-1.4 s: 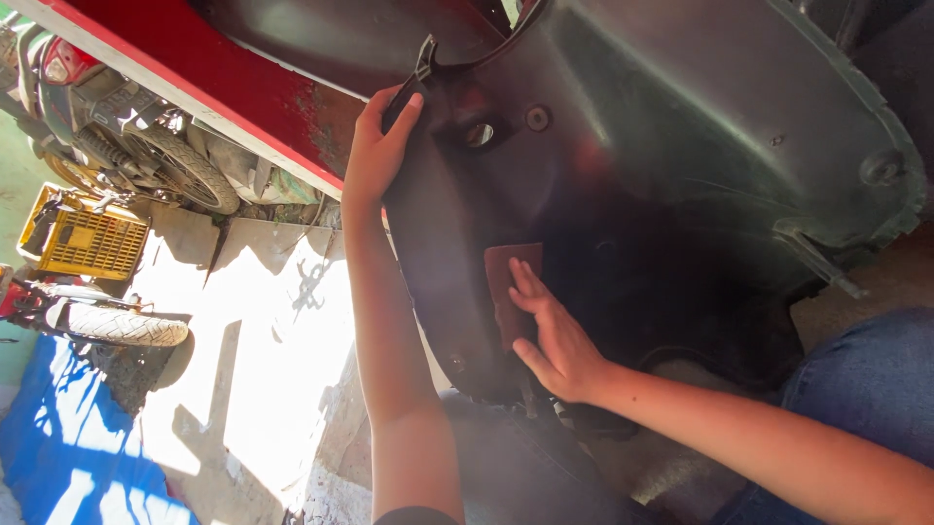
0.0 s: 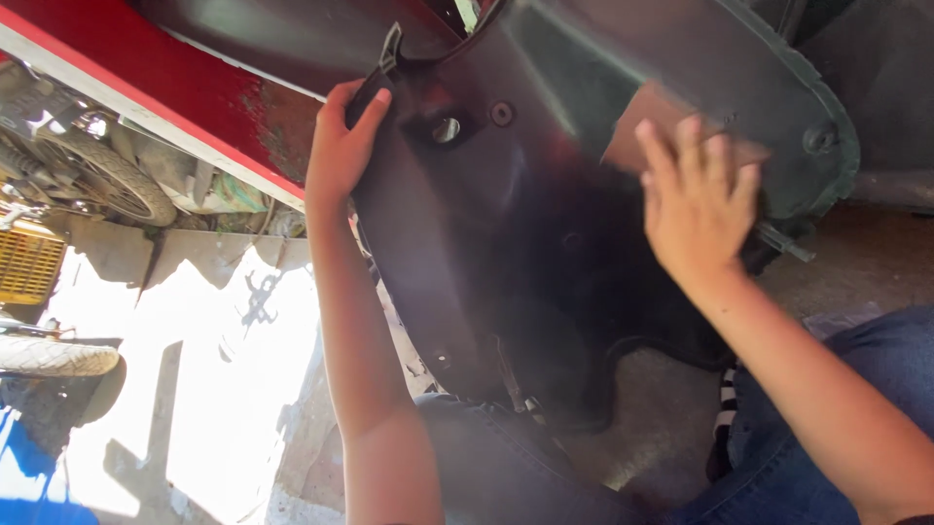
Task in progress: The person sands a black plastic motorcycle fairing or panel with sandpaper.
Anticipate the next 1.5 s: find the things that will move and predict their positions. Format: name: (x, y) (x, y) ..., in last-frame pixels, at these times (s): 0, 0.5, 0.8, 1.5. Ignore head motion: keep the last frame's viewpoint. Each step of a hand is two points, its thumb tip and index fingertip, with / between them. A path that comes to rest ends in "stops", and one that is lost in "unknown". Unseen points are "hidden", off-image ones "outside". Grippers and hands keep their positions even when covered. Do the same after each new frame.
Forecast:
reddish-brown sandpaper: (676, 143) (653, 142) (580, 264) (565, 302)
right hand: (641, 188)/(639, 147) (627, 184)/(632, 141) (563, 288)/(572, 250) (555, 327)/(568, 288)

